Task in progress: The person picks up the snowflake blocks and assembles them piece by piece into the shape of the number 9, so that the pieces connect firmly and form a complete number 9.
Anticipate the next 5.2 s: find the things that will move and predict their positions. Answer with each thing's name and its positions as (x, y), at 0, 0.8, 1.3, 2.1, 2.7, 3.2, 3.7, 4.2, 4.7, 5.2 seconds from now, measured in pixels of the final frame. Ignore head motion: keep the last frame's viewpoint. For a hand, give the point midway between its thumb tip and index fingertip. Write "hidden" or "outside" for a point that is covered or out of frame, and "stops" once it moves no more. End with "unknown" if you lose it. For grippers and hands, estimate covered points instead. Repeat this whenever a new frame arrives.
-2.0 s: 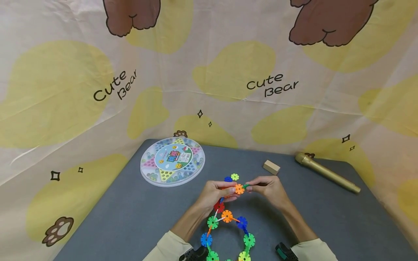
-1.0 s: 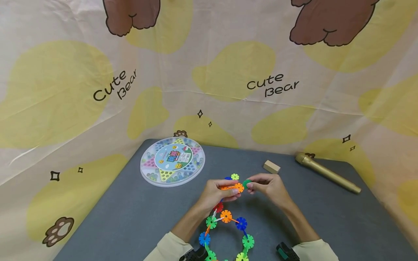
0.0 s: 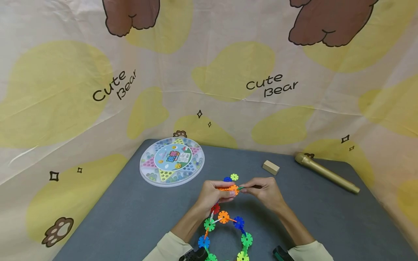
lime yellow snowflake block: (234, 177) (234, 177) (234, 177) (234, 177) (234, 177) (234, 177) (234, 177) (238, 179) (246, 179) (247, 180)
right hand: (240, 190) (242, 185) (240, 186) (238, 187) (237, 177) (233, 175) (232, 178) (237, 180) (244, 179) (243, 180)

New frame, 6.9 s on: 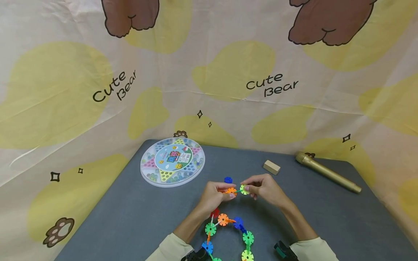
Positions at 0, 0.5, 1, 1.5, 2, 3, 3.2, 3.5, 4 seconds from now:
lime yellow snowflake block: (244, 189) (244, 187) (246, 185) (244, 183) (244, 184) (242, 182) stops
dark blue snowflake block: (228, 180) (228, 180) (228, 180) (228, 178) (230, 178) (251, 179) stops
right hand: (241, 187) (241, 182) (234, 177) (226, 178) (228, 181) (249, 181) stops

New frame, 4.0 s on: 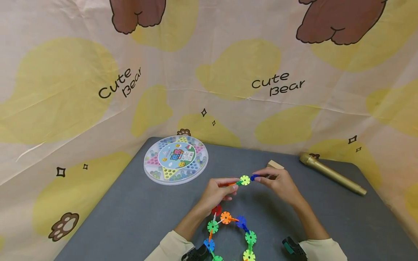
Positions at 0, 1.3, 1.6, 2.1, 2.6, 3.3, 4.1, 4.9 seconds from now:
multicolored snowflake block assembly: (226, 217) (226, 219) (226, 220) (226, 220) (228, 219) (230, 217) (232, 213) (235, 206)
dark green snowflake block: (239, 183) (242, 186) (241, 187) (242, 186) (243, 186) (245, 185) (249, 187) (249, 188)
lime yellow snowflake block: (245, 180) (248, 184) (247, 185) (248, 185) (250, 184) (252, 184) (255, 187) (255, 191)
dark blue snowflake block: (253, 178) (255, 180) (253, 182) (254, 181) (256, 181) (258, 180) (262, 185) (261, 190)
left hand: (237, 183) (239, 187) (239, 187) (239, 186) (234, 188) (217, 220) (221, 218) (222, 218)
right hand: (252, 178) (254, 181) (252, 182) (253, 182) (254, 182) (256, 181) (259, 186) (258, 190)

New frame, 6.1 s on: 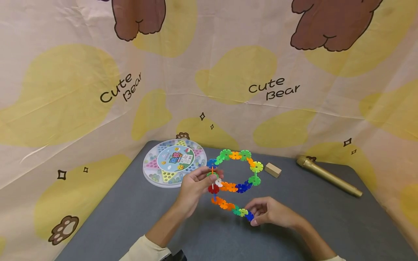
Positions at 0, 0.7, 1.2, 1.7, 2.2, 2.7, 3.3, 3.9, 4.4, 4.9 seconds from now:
multicolored snowflake block assembly: (225, 186) (222, 184) (226, 185) (227, 187) (234, 194) (236, 195) (236, 195) (240, 196) (244, 195) (245, 194)
dark green snowflake block: (237, 210) (230, 224) (235, 226) (237, 227) (237, 235) (239, 237) (234, 233) (223, 230) (244, 230) (241, 231)
lime yellow snowflake block: (243, 212) (236, 229) (241, 231) (243, 232) (242, 241) (244, 243) (237, 239) (221, 235) (242, 235) (238, 236)
dark blue snowflake block: (250, 216) (243, 236) (249, 237) (250, 239) (248, 248) (250, 251) (242, 246) (219, 238) (237, 239) (233, 241)
left hand: (215, 173) (212, 170) (214, 173) (216, 175) (223, 180) (225, 181) (222, 180) (222, 213) (234, 231) (241, 233)
right hand: (246, 217) (248, 209) (253, 171) (247, 158) (234, 161) (230, 163) (234, 163) (242, 161) (244, 159) (245, 158)

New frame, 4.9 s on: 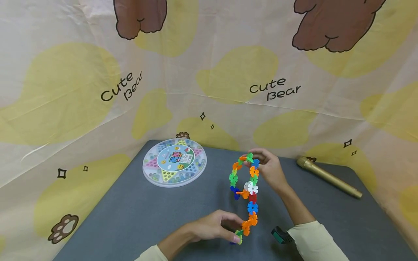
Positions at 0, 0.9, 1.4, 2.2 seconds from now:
lime yellow snowflake block: (238, 236) (226, 232) (231, 231) (235, 228)
dark blue snowflake block: (233, 241) (226, 235) (223, 232) hidden
left hand: (241, 233) (235, 227) (240, 226) (243, 224)
right hand: (246, 158) (255, 164) (253, 162) (249, 169)

